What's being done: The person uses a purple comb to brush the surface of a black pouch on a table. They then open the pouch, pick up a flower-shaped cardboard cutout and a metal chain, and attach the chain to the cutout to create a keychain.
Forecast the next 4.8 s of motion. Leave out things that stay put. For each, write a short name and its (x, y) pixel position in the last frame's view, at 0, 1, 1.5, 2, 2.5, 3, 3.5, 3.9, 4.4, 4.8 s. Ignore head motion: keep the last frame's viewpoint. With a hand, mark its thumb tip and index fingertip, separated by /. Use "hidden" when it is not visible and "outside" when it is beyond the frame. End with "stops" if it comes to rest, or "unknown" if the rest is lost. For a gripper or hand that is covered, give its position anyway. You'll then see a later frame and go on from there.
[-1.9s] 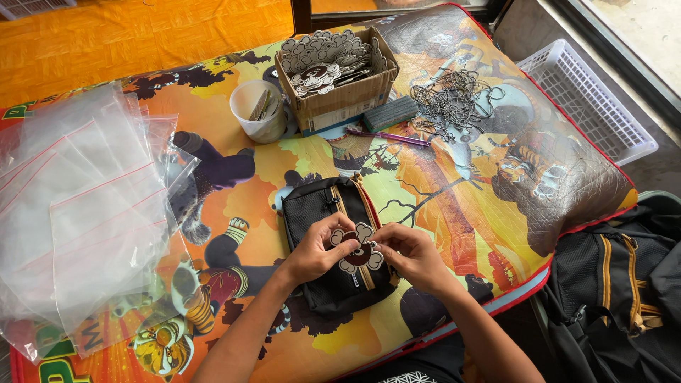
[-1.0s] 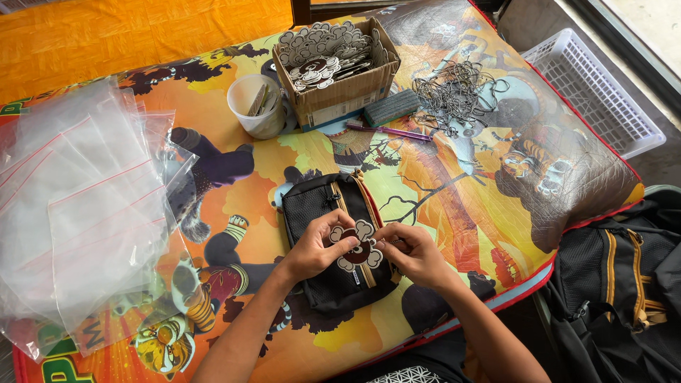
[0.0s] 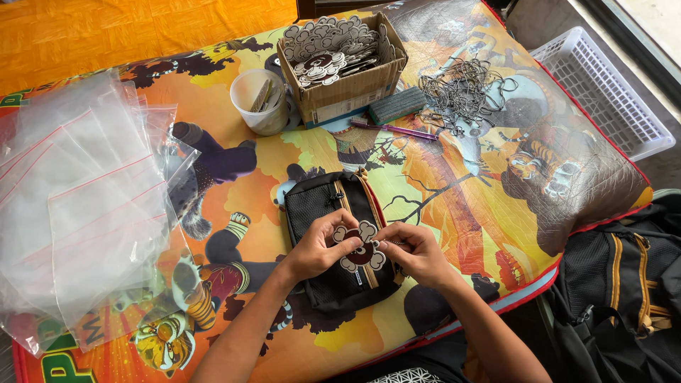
thin dark chain: (376, 243) (376, 240) (375, 238) (372, 242) (390, 229) (392, 246) stops
left hand: (359, 240)/(361, 232) (359, 237)/(361, 230) (360, 238)/(362, 230) (362, 238)/(366, 230) (357, 227)/(364, 229) (352, 233)/(368, 218) (380, 251)/(376, 225) (388, 250)/(379, 254) (394, 253)/(391, 251) (392, 250)/(396, 249)
right hand: (379, 245)/(372, 243) (380, 245)/(374, 240) (382, 245)/(380, 228) (380, 246)/(373, 239) (407, 228)/(405, 224) (408, 237)/(407, 232) (398, 246)/(398, 237) (401, 241)/(396, 244) (397, 247)/(393, 250) (398, 265)/(401, 260)

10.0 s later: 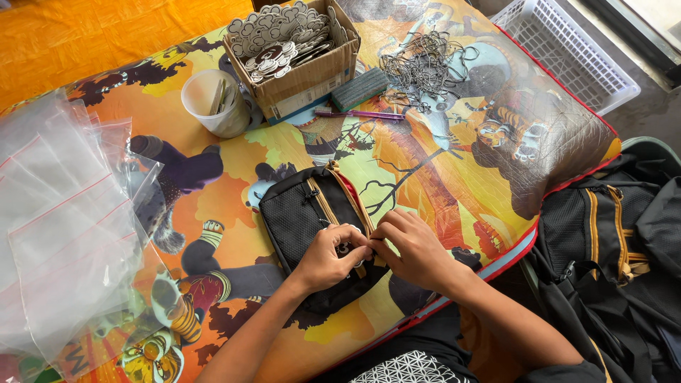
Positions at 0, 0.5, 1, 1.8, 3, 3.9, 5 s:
left hand: (371, 249)/(370, 250) (369, 248)/(368, 252) (372, 247)/(369, 250) (377, 247)/(378, 248) (358, 234)/(367, 233) (357, 236)/(348, 241) (360, 238)/(363, 232)
right hand: (371, 241)/(377, 241) (378, 248)/(380, 248) (379, 245)/(383, 247) (389, 245)/(389, 249) (368, 245)/(367, 243) (358, 257)/(361, 234) (368, 229)/(366, 222)

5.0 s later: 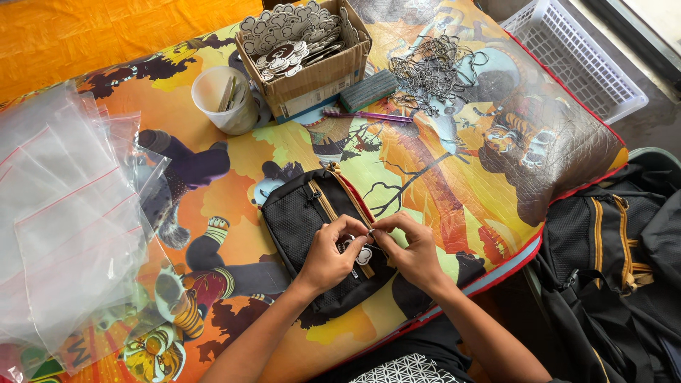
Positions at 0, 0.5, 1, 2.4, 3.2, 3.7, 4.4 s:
left hand: (366, 239)/(369, 233) (368, 236)/(370, 231) (367, 239)/(365, 233) (363, 236)/(372, 234) (354, 230)/(355, 238) (360, 233)/(361, 235) (361, 235)/(360, 235)
right hand: (374, 231)/(373, 224) (375, 228)/(373, 223) (368, 241)/(366, 238) (368, 236)/(367, 239) (370, 224)/(371, 227) (362, 234)/(364, 239) (367, 228)/(365, 238)

